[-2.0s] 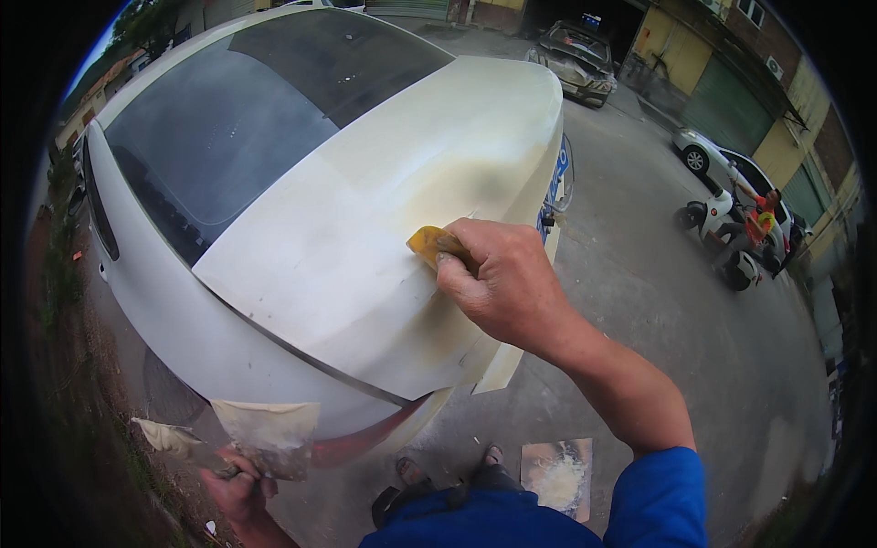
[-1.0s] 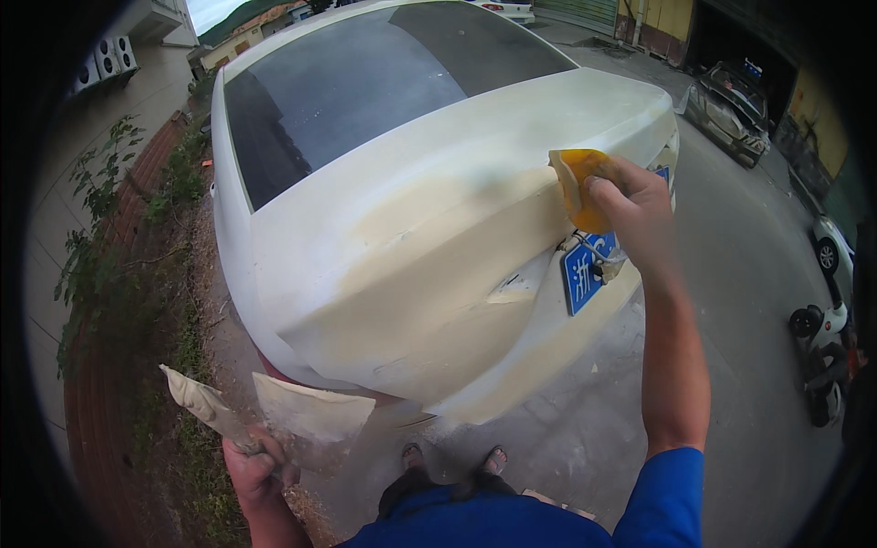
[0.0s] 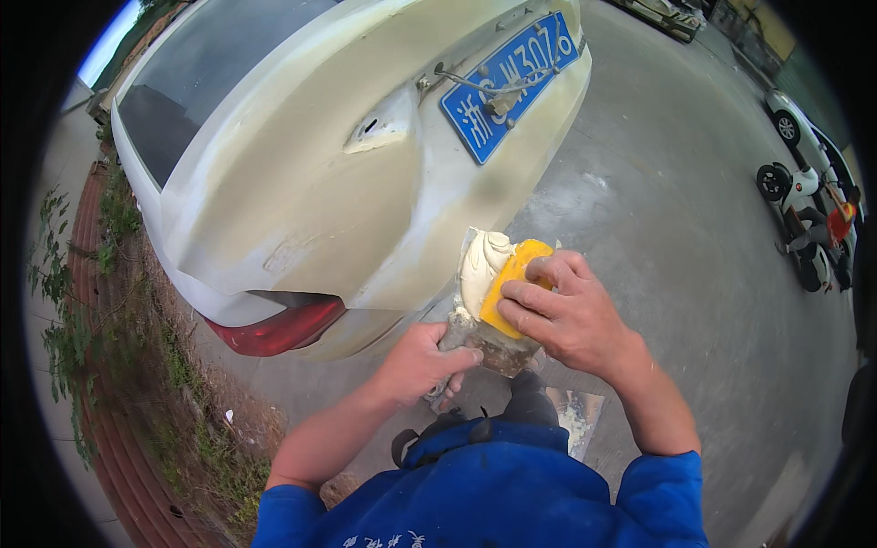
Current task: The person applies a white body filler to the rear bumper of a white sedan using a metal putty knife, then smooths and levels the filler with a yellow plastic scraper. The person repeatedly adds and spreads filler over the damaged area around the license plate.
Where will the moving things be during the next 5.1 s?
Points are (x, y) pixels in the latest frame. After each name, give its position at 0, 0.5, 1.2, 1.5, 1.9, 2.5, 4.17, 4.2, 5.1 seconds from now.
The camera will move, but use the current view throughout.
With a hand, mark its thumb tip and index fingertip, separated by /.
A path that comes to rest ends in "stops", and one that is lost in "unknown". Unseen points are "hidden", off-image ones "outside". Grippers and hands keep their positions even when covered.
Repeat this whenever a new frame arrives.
yellow plastic scraper: (514, 285) (701, 168) outside outside outside outside outside outside outside
pair of metal putty knives with filler: (486, 312) (587, 242) (570, 115) (589, 85) (613, 62) (605, 61) (562, 118) (564, 117) (583, 140)
left hand: (478, 353)/(471, 356) (588, 279)/(580, 286) (592, 127)/(579, 146) (618, 93)/(615, 111) (637, 63)/(638, 80) (629, 58)/(625, 80) (595, 128)/(589, 143) (598, 128)/(591, 142) (617, 152)/(612, 176)
right hand: (528, 325)/(510, 303) (703, 180)/(705, 164) (639, 3)/outside outside outside outside outside outside outside

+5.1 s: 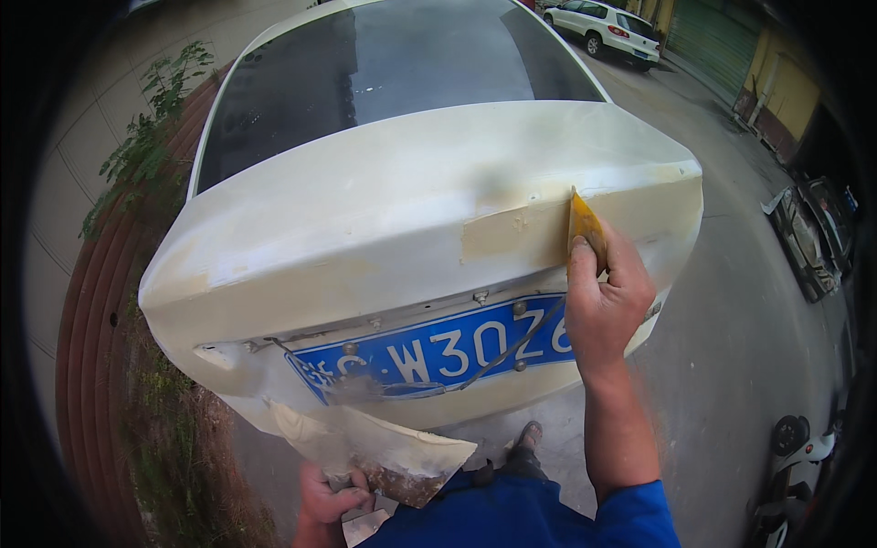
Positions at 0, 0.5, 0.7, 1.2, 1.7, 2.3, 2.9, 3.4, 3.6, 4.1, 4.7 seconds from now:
yellow plastic scraper: (585, 229) (381, 256) (557, 289) (719, 403) (725, 341) (689, 190) (680, 177) (550, 185) (426, 166) (674, 222) (675, 299)
pair of metal putty knives with filler: (370, 452) (405, 409) (474, 408) (635, 385) (645, 347) (565, 410) (514, 421) (461, 462) (445, 472) (425, 465) (490, 409)
left hand: (360, 489)/(354, 493) (338, 434)/(331, 441) (382, 412)/(374, 422) (607, 415)/(598, 413) (633, 389)/(622, 389) (564, 442)/(556, 443) (508, 456)/(504, 445) (440, 496)/(437, 482) (425, 505)/(421, 494) (415, 498)/(411, 492) (463, 459)/(460, 461)
right hand: (581, 254)/(588, 219) (403, 286)/(402, 253) (568, 302)/(563, 278) (714, 413)/(722, 394) (728, 354)/(729, 340) (699, 200)/(694, 181) (686, 164)/(680, 168) (552, 161)/(549, 160) (446, 177)/(457, 185) (687, 207)/(671, 187) (690, 294)/(681, 279)

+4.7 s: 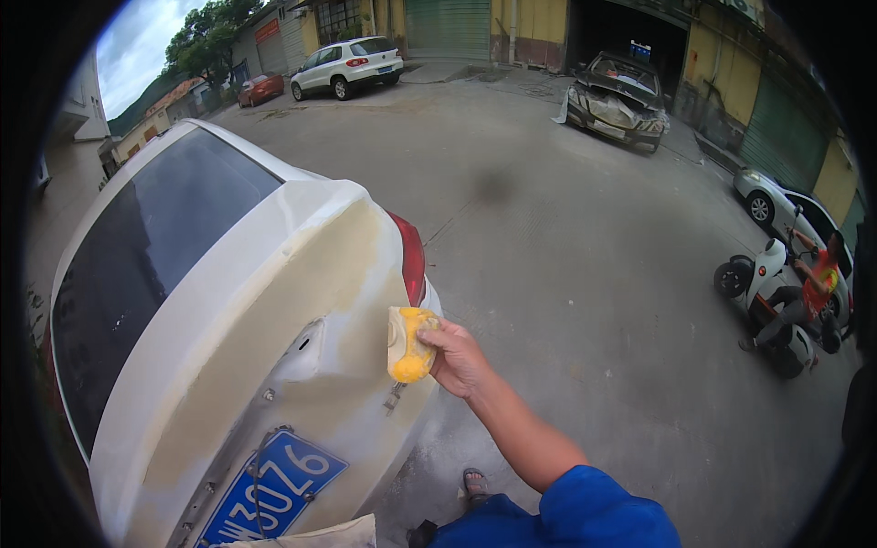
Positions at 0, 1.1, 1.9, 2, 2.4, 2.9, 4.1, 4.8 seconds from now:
yellow plastic scraper: (411, 344) (174, 478) (163, 446) (173, 432) (239, 358) (343, 248) (331, 270) (286, 311)
pair of metal putty knives with filler: (322, 536) outside outside outside outside outside outside outside
right hand: (422, 329)/(409, 317) (202, 480)/(164, 474) (209, 494)/(202, 483) (219, 482)/(210, 471) (278, 405)/(270, 401) (368, 269)/(359, 271) (333, 267)/(330, 266) (287, 315)/(282, 308)

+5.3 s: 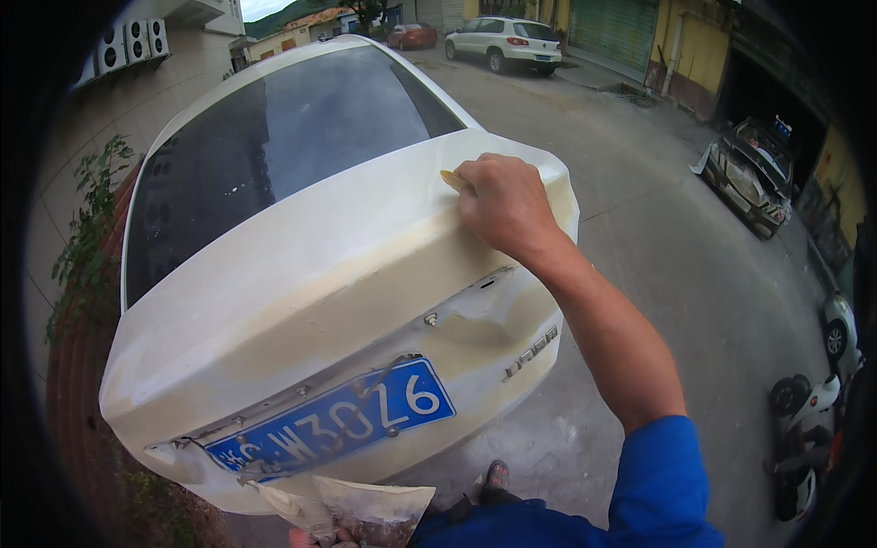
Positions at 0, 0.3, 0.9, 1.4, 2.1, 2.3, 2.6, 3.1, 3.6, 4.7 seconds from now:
yellow plastic scraper: (455, 181) (548, 175) (569, 197) (522, 221) (570, 302) (532, 306) (389, 319) (436, 287) (267, 373) (545, 282)
pair of metal putty knives with filler: (349, 510) (361, 510) (365, 516) (373, 515) (390, 514) (386, 516) (361, 527) (336, 527) (313, 528) (453, 495)
left hand: (347, 534)/(345, 540) (360, 534)/(358, 537) (370, 544)/outside (375, 541)/(367, 542) outside outside outside outside outside (465, 528)/(460, 531)
right hand: (478, 184)/(472, 182) (555, 169)/(543, 160) (569, 185)/(560, 176) (527, 231)/(524, 211) (586, 288)/(580, 274) (545, 307)/(537, 291) (417, 329)/(390, 312) (431, 310)/(425, 283) (291, 387)/(274, 366) (552, 295)/(544, 282)

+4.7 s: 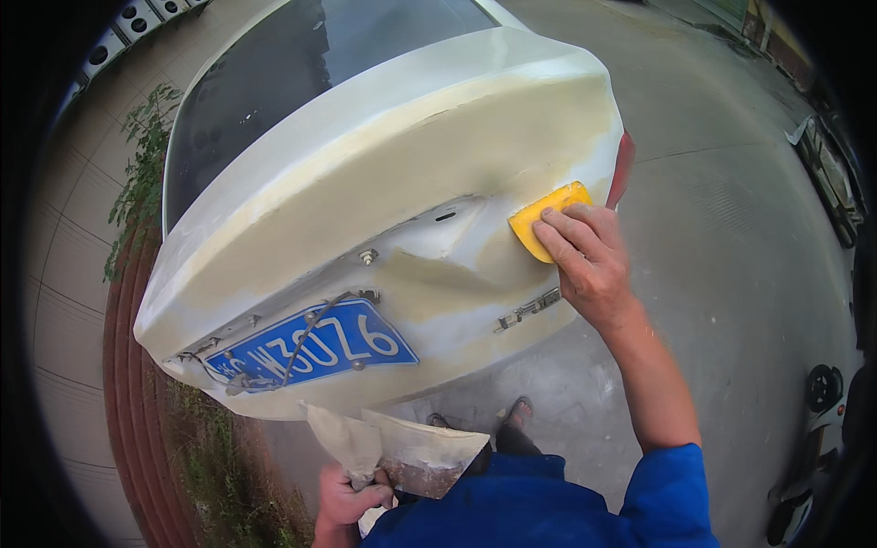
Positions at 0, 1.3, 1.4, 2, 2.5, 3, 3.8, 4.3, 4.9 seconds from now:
yellow plastic scraper: (547, 221) (480, 283) (495, 207) (485, 204) (250, 297) (516, 220) (304, 307) (542, 269) (491, 195)
pair of metal putty knives with filler: (392, 449) (347, 395) (341, 408) (324, 425) (293, 425) (301, 431) (288, 431) (317, 434) (352, 441)
left hand: (388, 488)/(385, 489) (336, 445)/(340, 442) (327, 454)/(329, 456) (309, 461)/(310, 469) (282, 457)/(284, 463) (285, 463)/(290, 468) (274, 462)/(277, 467) (299, 466)/(301, 471) (335, 476)/(337, 481)
right hand: (559, 240)/(541, 221) (500, 312)/(468, 289) (514, 241)/(488, 213) (489, 210)/(492, 178) (278, 313)/(254, 290) (526, 222)/(533, 203) (303, 320)/(314, 298) (546, 279)/(549, 252) (508, 249)/(471, 226)

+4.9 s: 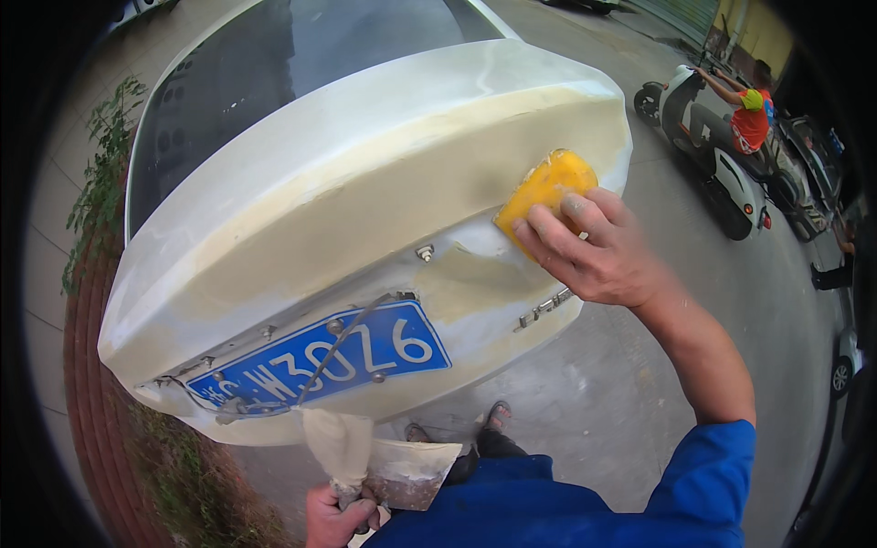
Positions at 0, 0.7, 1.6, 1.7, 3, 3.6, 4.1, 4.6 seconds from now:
yellow plastic scraper: (545, 197) (554, 237) (550, 135) (540, 143) (672, 145) (630, 107) (633, 145) (588, 191)
pair of metal putty knives with filler: (377, 462) (365, 455) (387, 450) (389, 449) (413, 449) (425, 444) (442, 439) (455, 434)
left hand: (366, 502)/(368, 508) (354, 496)/(356, 501) (380, 492)/(380, 499) (382, 491)/(383, 497) (412, 490)/(413, 499) (424, 485)/(429, 494) (439, 481)/(441, 489) (453, 482)/(452, 482)
right hand: (556, 248)/(529, 225) (584, 227)/(560, 218) (581, 155)/(560, 134) (577, 162)/(554, 143) (677, 149)/(669, 128) (642, 119)/(633, 100) (645, 151)/(632, 136) (606, 207)/(597, 184)

